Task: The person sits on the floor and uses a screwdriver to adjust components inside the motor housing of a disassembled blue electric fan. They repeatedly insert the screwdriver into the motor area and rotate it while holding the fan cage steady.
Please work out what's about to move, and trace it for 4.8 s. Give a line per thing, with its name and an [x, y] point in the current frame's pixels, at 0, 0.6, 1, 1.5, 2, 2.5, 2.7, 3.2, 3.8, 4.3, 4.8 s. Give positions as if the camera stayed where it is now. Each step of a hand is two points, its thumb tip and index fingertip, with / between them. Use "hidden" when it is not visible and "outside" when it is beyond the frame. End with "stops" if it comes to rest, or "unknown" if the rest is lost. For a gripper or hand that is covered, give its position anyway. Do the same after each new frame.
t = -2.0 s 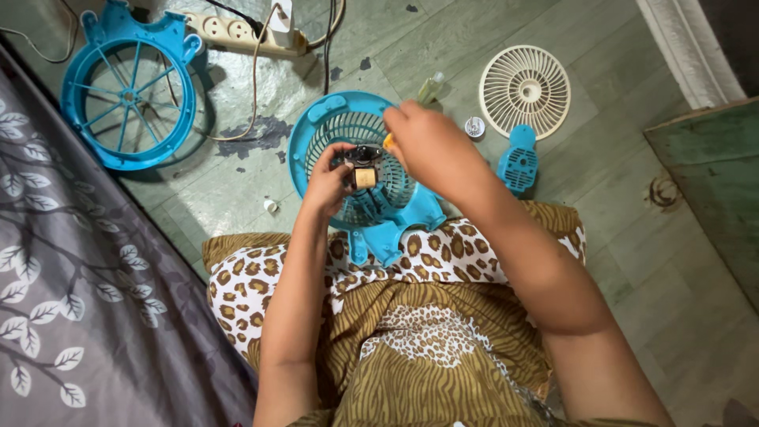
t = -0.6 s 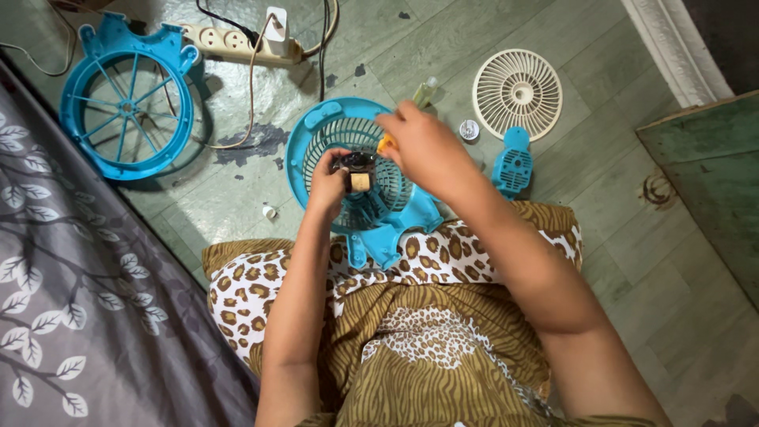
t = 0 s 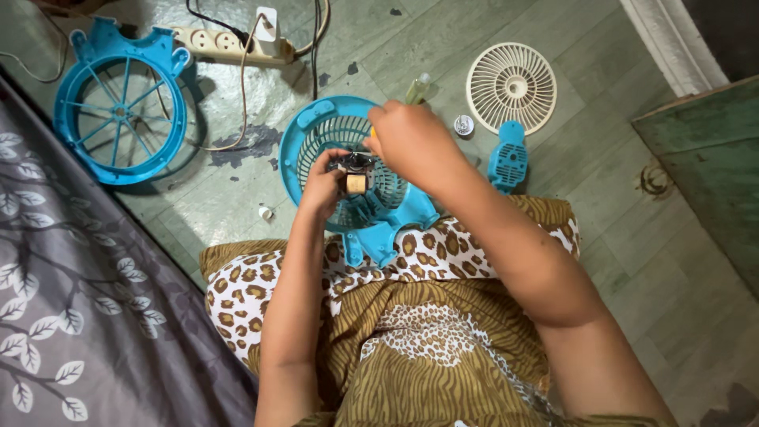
orange-handled screwdriver: [374, 133] [370, 132] [371, 139] [387, 148] [388, 156] [386, 158] [391, 158] [396, 165] [395, 162] [395, 165] [385, 169]
small fan motor: [355, 172] [357, 174] [354, 170] [350, 163] [348, 163] [345, 162] stops
left hand: [344, 171]/[347, 154] [346, 174]/[349, 156] [342, 168]/[344, 151] [339, 164]/[342, 149] [338, 163]/[342, 148] [333, 162]/[337, 146] [332, 162]/[334, 146] [333, 161]/[323, 134] [333, 159]/[328, 137] stops
right hand: [369, 144]/[382, 127] [359, 146]/[377, 126] [368, 151]/[376, 132] [378, 145]/[395, 136] [381, 161]/[397, 147] [393, 173]/[404, 158] [392, 167]/[407, 146] [403, 180]/[419, 162] [399, 166]/[412, 155] [401, 173]/[411, 172] [406, 184]/[405, 178]

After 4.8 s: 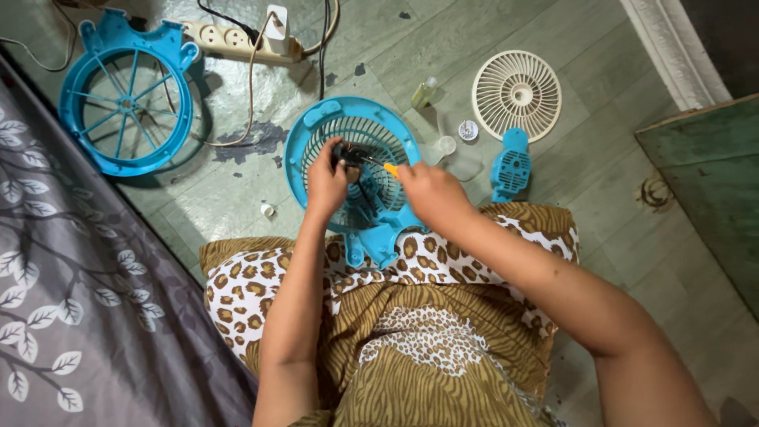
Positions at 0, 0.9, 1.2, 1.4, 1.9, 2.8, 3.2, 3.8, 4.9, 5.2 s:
orange-handled screwdriver: [391, 170] [401, 169] [392, 172] [401, 174] [391, 173] [402, 174] [396, 175] [405, 178] [473, 164] [470, 187]
right hand: [412, 185]/[411, 179] [405, 178]/[415, 169] [411, 191]/[411, 184] [404, 184]/[415, 173] [405, 189]/[408, 188] [410, 184]/[415, 174] [414, 195]/[411, 187] [408, 188]/[420, 178] [482, 186]/[485, 160] [492, 202]/[487, 184]

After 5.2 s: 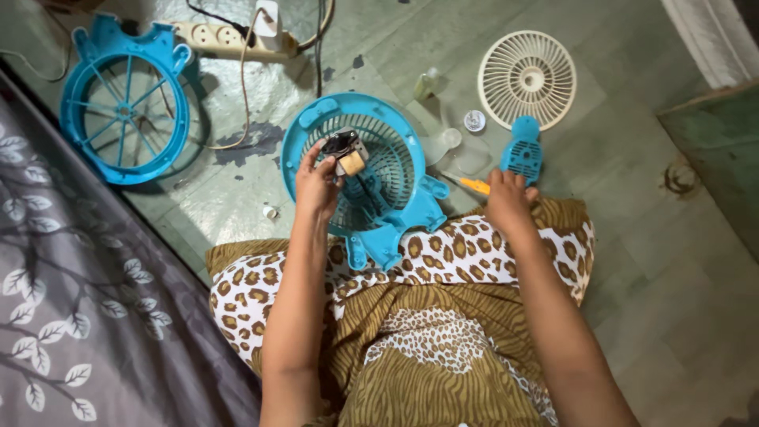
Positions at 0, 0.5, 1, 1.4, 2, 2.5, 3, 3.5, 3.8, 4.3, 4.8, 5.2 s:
orange-handled screwdriver: [473, 185] [489, 190] stops
small fan motor: [346, 153] [350, 148] [360, 145] [361, 149] [367, 151] [367, 154] [365, 159] [369, 147] [365, 146] [365, 148] [360, 158] [362, 159]
left hand: [333, 158]/[325, 139] [345, 155]/[331, 133] [360, 154]/[339, 120] [340, 146]/[324, 119] [350, 150]/[345, 125] [351, 149]/[351, 131] [353, 143]/[353, 132] [366, 170]/[339, 133] [364, 160]/[342, 134] [359, 160]/[344, 146] [355, 167]/[337, 150] [355, 170]/[339, 149]
right hand: [496, 201]/[491, 182] [378, 174]/[398, 133] [370, 151]/[371, 136] [383, 145]/[367, 140] [391, 141]/[372, 143] [388, 145]/[371, 145] [382, 148]/[373, 147] [367, 152]/[389, 132] [354, 152]/[389, 124] [360, 160]/[393, 115] [458, 186]/[459, 172] [452, 184]/[451, 175]

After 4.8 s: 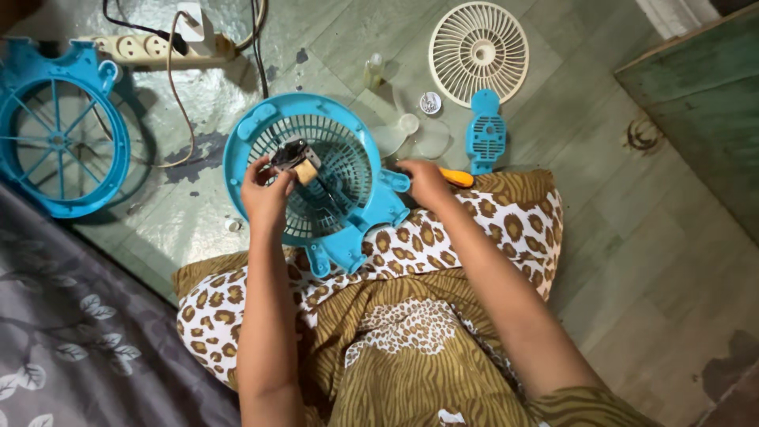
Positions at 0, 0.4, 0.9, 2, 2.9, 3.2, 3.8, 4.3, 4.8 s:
orange-handled screwdriver: [454, 177] [454, 177] [454, 177] [454, 177] [454, 177] [448, 177] [434, 178] [423, 179] [375, 128]
small metal screw: hidden hidden [411, 150] [273, 159] [277, 157] [275, 157] hidden hidden hidden
right hand: [399, 179]/[399, 165] [393, 178]/[392, 168] [408, 149]/[409, 146] [281, 159]/[276, 153] [281, 167]/[276, 152] [285, 162]/[275, 155] [316, 144]/[310, 121] [423, 187]/[432, 174] [367, 145]/[377, 122]

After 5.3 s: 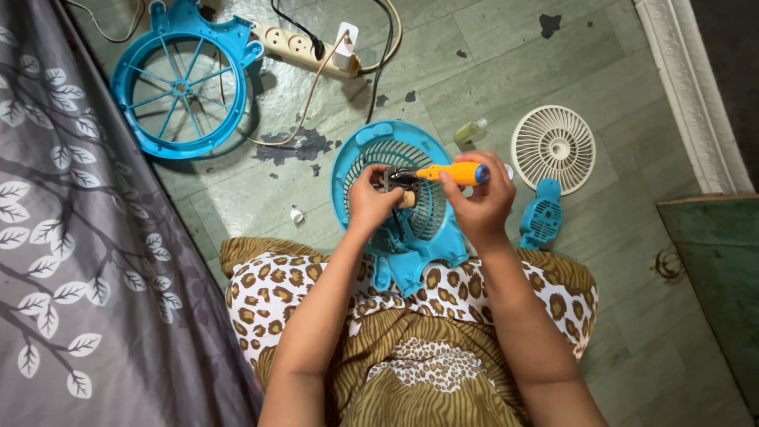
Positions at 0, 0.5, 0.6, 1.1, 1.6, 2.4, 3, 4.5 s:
orange-handled screwdriver: [445, 173] [442, 176] [442, 176] [438, 185] [440, 189] [444, 185] [454, 167] [441, 187]
right hand: [445, 173]/[459, 159] [436, 177]/[450, 161] [436, 177]/[450, 161] [428, 189]/[439, 172] [435, 199]/[439, 177] [438, 195]/[445, 177] [451, 170]/[461, 152] [414, 193]/[436, 162]

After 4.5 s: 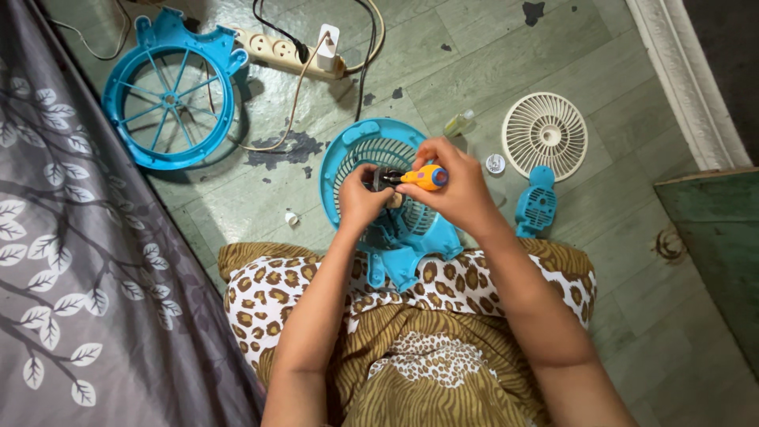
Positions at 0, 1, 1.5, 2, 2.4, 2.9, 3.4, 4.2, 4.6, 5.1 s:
orange-handled screwdriver: [420, 178] [433, 178] [423, 191] [425, 196] [427, 195] [432, 196] [435, 192] [431, 194] stops
small fan motor: [387, 184] [385, 180] [383, 178] [380, 176] [382, 175] [379, 172] [386, 174] [379, 170] stops
left hand: [391, 188]/[379, 174] [387, 185]/[373, 167] [384, 184]/[370, 163] [380, 181]/[366, 161] [382, 181]/[368, 159] [381, 180]/[368, 157] [386, 179]/[375, 160] [380, 178]/[367, 156] stops
right hand: [400, 189]/[421, 156] [438, 195]/[444, 170] [434, 212]/[433, 190] [431, 214]/[444, 193] [434, 216]/[443, 195] [442, 213]/[455, 200] [447, 218]/[455, 189] [445, 213]/[451, 192] [443, 216]/[456, 198] [440, 220]/[458, 196]

